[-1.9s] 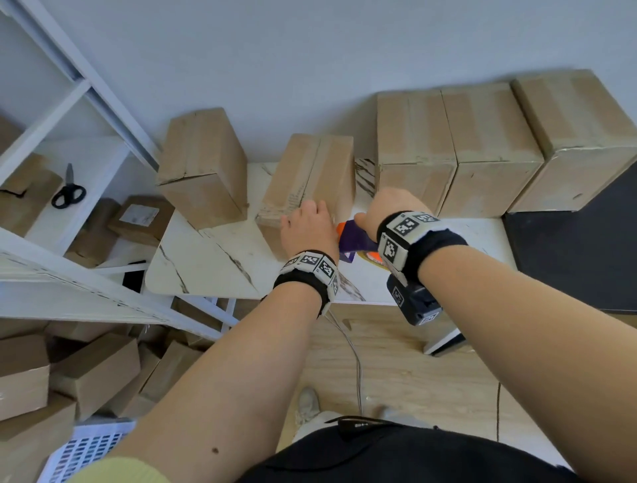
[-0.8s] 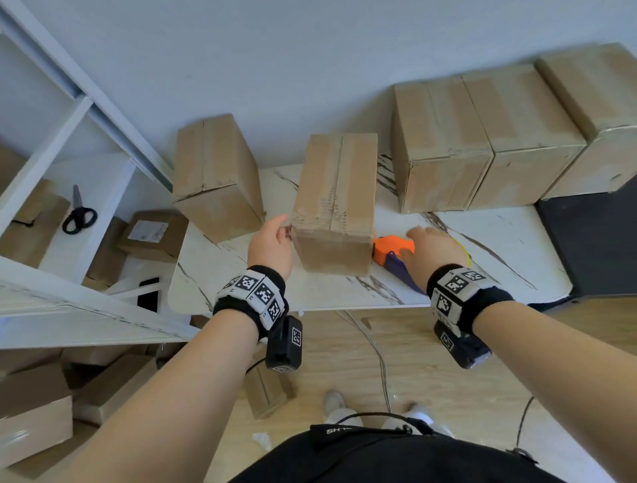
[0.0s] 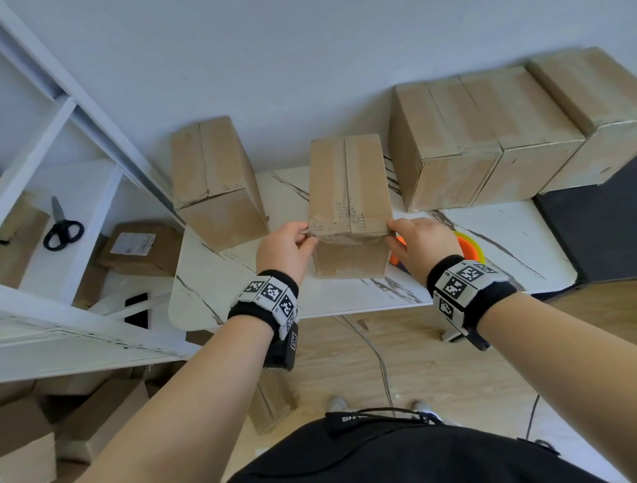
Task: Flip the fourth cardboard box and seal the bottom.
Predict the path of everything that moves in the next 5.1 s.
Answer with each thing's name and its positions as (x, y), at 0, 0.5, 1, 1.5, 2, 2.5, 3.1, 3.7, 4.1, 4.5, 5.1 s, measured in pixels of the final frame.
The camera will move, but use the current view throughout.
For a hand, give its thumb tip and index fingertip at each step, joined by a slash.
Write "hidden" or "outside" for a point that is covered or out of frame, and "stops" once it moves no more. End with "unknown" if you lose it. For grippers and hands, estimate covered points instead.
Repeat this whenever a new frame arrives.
taped brown cardboard box: (349, 204) (349, 205) (346, 203) (347, 205) (333, 216) (321, 236) (325, 252) (339, 238) (338, 213) (334, 208) (337, 196)
orange and purple tape dispenser: (438, 251) (438, 251) (438, 251) (438, 251) (438, 251) (438, 251) (438, 251) (438, 251) (438, 251) (457, 254) (470, 254)
left hand: (317, 235)/(308, 222) (318, 237)/(316, 214) (334, 235)/(313, 219) (317, 239)/(315, 217) (317, 237)/(285, 220) (285, 256)/(264, 240) (322, 287)/(269, 227) (320, 261)/(301, 209) (367, 252)/(340, 209) (351, 247)/(344, 204) (373, 238)/(380, 224)
right hand: (388, 233)/(391, 228) (382, 233)/(386, 220) (353, 236)/(385, 223) (382, 235)/(389, 224) (341, 257)/(345, 260) (364, 206)/(385, 171) (379, 228)/(395, 241) (371, 236)/(391, 186) (375, 221)/(402, 200) (418, 225)/(422, 238) (450, 263)/(456, 257)

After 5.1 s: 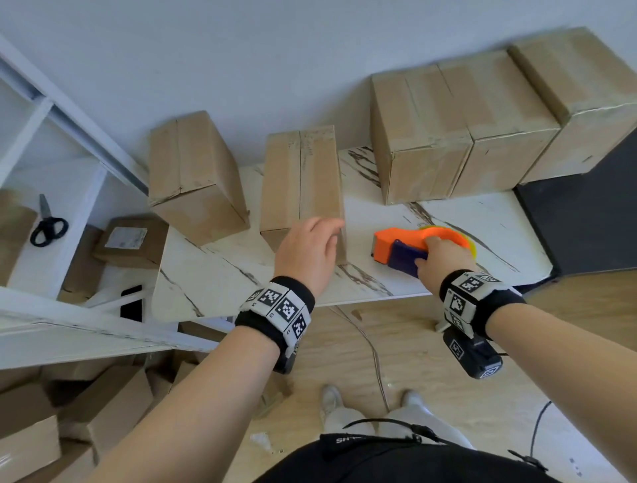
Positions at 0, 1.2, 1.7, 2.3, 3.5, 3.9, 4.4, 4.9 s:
orange and purple tape dispenser: (420, 249) (411, 290) (409, 246) (378, 232) (372, 231) (372, 240) (401, 242) (421, 254)
left hand: (332, 233)/(341, 218) (288, 227)/(294, 231) (255, 222)/(257, 232) (254, 220)/(258, 240) (249, 214)/(247, 201) (323, 219)/(315, 198) (327, 218)/(311, 197) (339, 223)/(307, 197)
right hand: (418, 257)/(425, 251) (362, 239)/(383, 234) (387, 212)/(421, 214) (373, 205)/(407, 206) (361, 215)/(391, 219) (354, 225)/(385, 228) (376, 231)/(403, 236) (390, 243)/(421, 242)

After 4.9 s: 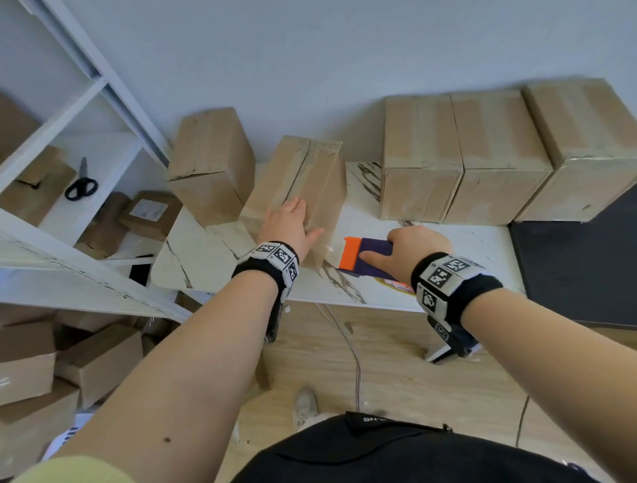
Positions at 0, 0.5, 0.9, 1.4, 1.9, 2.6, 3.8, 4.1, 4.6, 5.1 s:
orange and purple tape dispenser: (376, 260) (338, 251) (357, 241) (388, 262) (373, 252) stops
left hand: (321, 224)/(300, 196) (310, 222)/(303, 199) (312, 227)/(304, 204) (301, 223)/(298, 194) (313, 228)/(296, 193) (232, 222)/(247, 215) (249, 228)/(251, 199) (250, 225)/(254, 204) (255, 226)/(257, 202) (257, 220)/(261, 198)
right hand: (361, 249)/(392, 255) (329, 242)/(356, 248) (324, 224)/(332, 227) (372, 258)/(371, 260) (365, 259)/(373, 247) (322, 244)/(317, 238) (298, 236)/(307, 205) (298, 233)/(302, 212) (282, 234)/(304, 224) (306, 228)/(311, 212)

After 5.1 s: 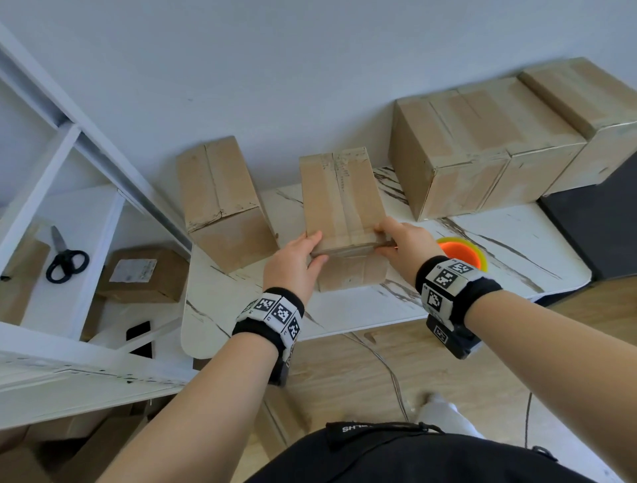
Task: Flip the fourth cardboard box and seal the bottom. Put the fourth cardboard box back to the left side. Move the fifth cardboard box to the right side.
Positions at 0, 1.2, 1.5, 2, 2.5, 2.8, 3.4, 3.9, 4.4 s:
taped brown cardboard box: (343, 217) (384, 166) (387, 158) (391, 156) (381, 150) stops
brown cardboard box: (225, 203) (225, 203) (225, 203) (225, 203) (225, 203) (241, 200) (264, 220) (307, 242) (348, 258)
orange and purple tape dispenser: (450, 257) (470, 251) (468, 247) (468, 243) (474, 244) stops
left hand: (323, 251)/(318, 226) (391, 189)/(398, 167) (392, 178)/(401, 159) (385, 171)/(382, 146) (234, 219)/(200, 203) (227, 223)/(215, 213) (224, 221)/(220, 205) (278, 238)/(242, 224) (316, 248)/(288, 244)
right hand: (380, 247)/(378, 229) (475, 266)/(477, 262) (471, 262)/(474, 256) (457, 253)/(463, 238) (306, 243)/(296, 218) (257, 230)/(267, 185) (289, 226)/(305, 189) (345, 233)/(344, 202) (401, 221)/(398, 207)

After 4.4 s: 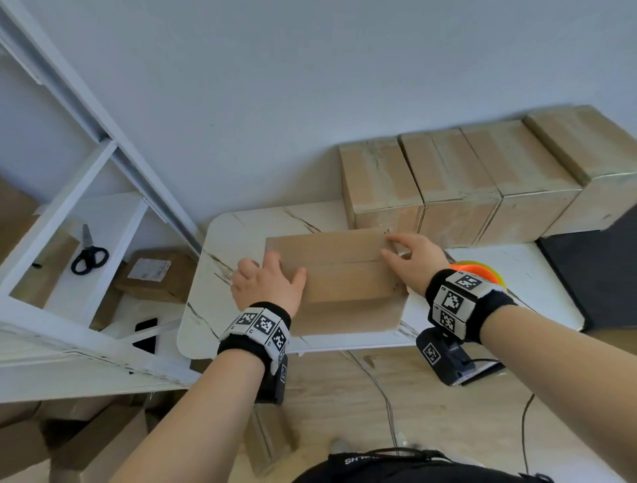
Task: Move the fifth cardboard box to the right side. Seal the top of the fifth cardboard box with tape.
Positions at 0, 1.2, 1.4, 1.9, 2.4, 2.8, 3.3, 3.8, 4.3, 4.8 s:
orange and purple tape dispenser: (470, 277) (474, 248) (468, 242) (421, 244) (429, 250) (390, 245) (370, 247) (372, 248) (370, 247) (373, 240)
left hand: (302, 267)/(278, 260) (416, 221)/(427, 232) (414, 225)/(414, 222) (354, 232)/(359, 236) (272, 244)/(274, 245) (255, 248)/(255, 254) (265, 260)/(260, 267) (273, 269)/(265, 276) (275, 254)/(271, 254) (303, 261)/(284, 240)
right hand: (383, 249)/(384, 236) (504, 218)/(528, 252) (497, 214)/(508, 246) (428, 227)/(456, 243) (423, 233)/(462, 247) (374, 227)/(409, 234) (349, 229)/(381, 234) (347, 230)/(379, 234) (343, 230)/(378, 232) (357, 252)/(365, 204)

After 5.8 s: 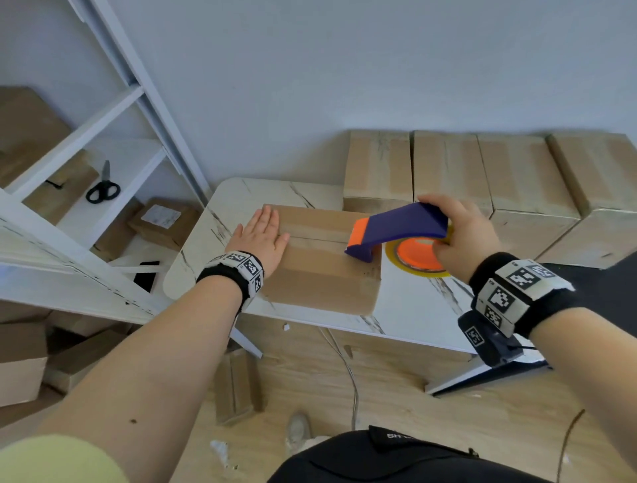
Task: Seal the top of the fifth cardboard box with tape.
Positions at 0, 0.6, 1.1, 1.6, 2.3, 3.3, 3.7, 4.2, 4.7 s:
brown cardboard box: (318, 259) (315, 259) (315, 260) (316, 259) (306, 249) (301, 240) (305, 239) (303, 237) (300, 233)
orange and purple tape dispenser: (402, 237) (407, 232) (405, 235) (404, 235) (409, 255) (419, 274) (444, 298) (395, 287) (373, 301)
left hand: (285, 231)/(273, 209) (295, 241)/(285, 219) (327, 252)/(311, 224) (390, 283)/(338, 232) (354, 278)/(335, 228) (334, 255)/(347, 223) (335, 253)/(346, 222) (350, 252)/(347, 223) (340, 248)/(347, 220)
right hand: (442, 241)/(420, 198) (449, 235)/(428, 192) (439, 239)/(426, 196) (437, 239)/(426, 197) (443, 270)/(431, 223) (434, 293)/(438, 246) (452, 322)/(458, 270) (386, 285)/(392, 265) (362, 303)/(375, 291)

